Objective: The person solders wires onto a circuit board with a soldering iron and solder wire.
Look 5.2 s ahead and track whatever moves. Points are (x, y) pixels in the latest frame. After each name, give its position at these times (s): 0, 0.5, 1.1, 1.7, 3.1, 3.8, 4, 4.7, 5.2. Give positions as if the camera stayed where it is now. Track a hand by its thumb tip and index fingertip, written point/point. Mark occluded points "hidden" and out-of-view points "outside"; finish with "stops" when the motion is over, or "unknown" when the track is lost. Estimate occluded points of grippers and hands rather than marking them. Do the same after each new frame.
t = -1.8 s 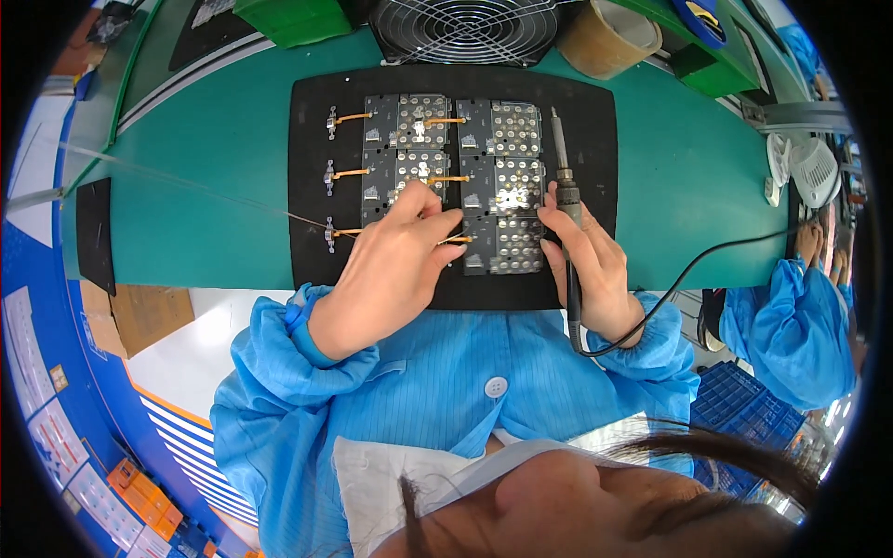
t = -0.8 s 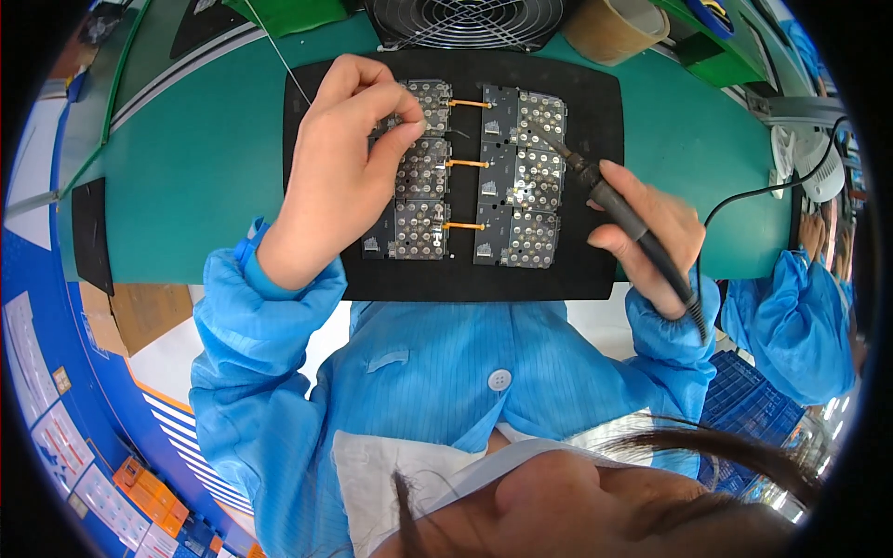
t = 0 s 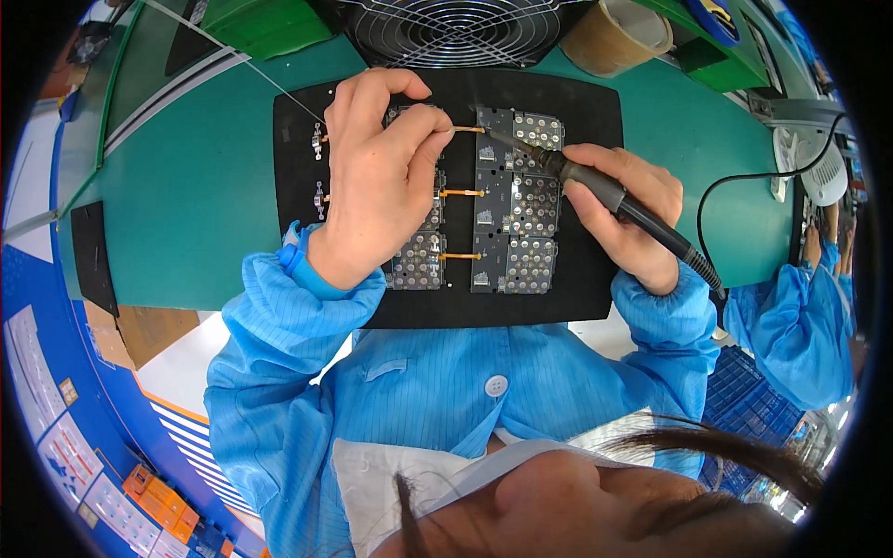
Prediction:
black soldering iron: (611, 195) (617, 186) (611, 187) (613, 186) (669, 178) (601, 266) (590, 263) stops
thin silver solder wire: (299, 102) (310, 94) (314, 93) (316, 97) (312, 105) (299, 169) (302, 160) (312, 134) (318, 141)
left hand: (434, 136)/(437, 127) (440, 131)/(448, 119) (453, 128)/(451, 114) (456, 122)/(456, 110) (442, 118)/(436, 104) (424, 200)/(429, 192) (427, 198)/(432, 192) (448, 191)/(449, 182) (450, 191)/(451, 177)
right hand: (569, 187)/(571, 152) (573, 177)/(576, 143) (567, 179)/(570, 144) (569, 176)/(572, 141) (638, 170)/(653, 135) (566, 248)/(575, 212) (555, 254)/(560, 220) stops

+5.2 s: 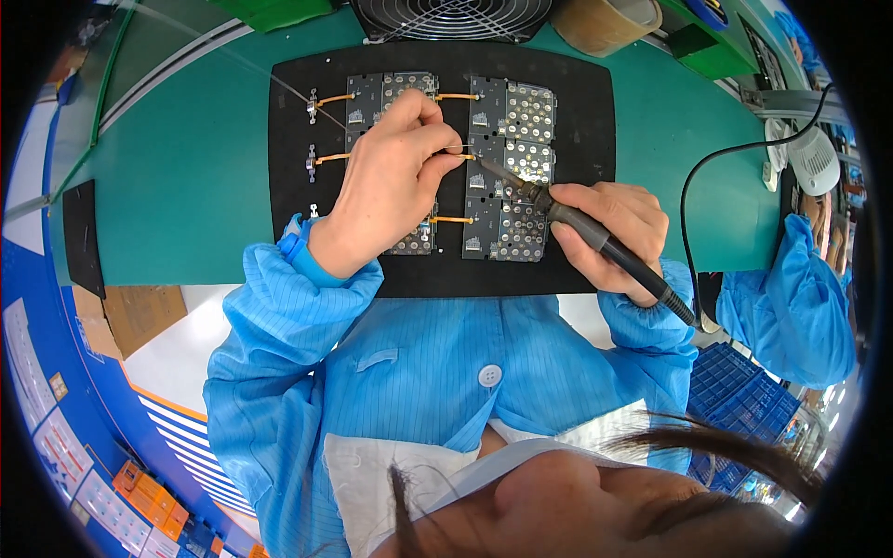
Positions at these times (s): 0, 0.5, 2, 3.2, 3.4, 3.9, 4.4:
black soldering iron: (592, 232) (591, 230) (596, 231) (578, 220) (554, 246) (587, 287) (579, 289)
thin silver solder wire: (318, 107) (319, 109) (320, 110) (326, 143) (317, 198) (291, 176) (292, 169)
left hand: (448, 161)/(450, 147) (449, 161)/(451, 148) (450, 159)/(451, 147) (466, 254)/(491, 229) (428, 278)/(447, 262) (401, 241)/(402, 232) (410, 231)/(413, 223)
right hand: (557, 224)/(560, 189) (558, 221)/(560, 186) (559, 222)/(561, 189) (539, 245)/(539, 182) (525, 272)/(513, 217) (549, 295)/(563, 241) (551, 280)/(553, 249)

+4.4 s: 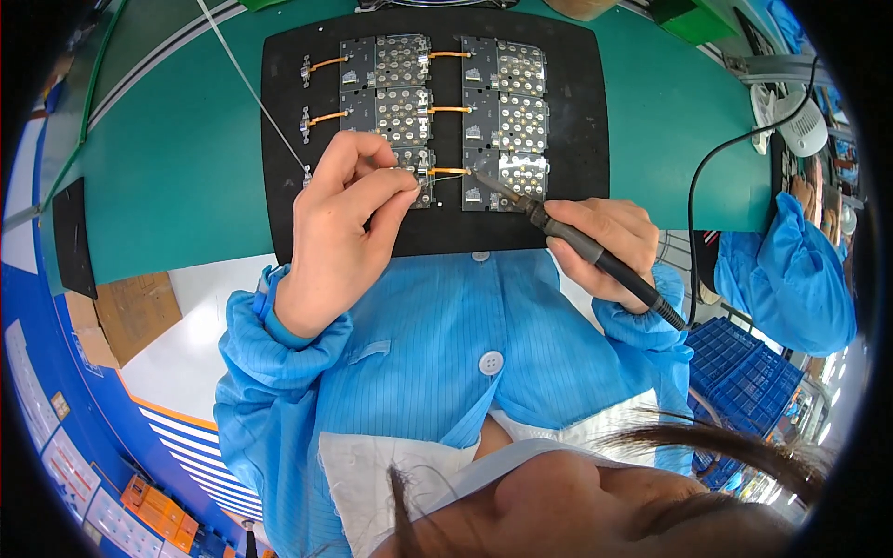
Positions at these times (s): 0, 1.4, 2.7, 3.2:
thin silver solder wire: (282, 137) (308, 124) stops
left hand: (404, 195)/(407, 185) (447, 174)/(447, 162) stops

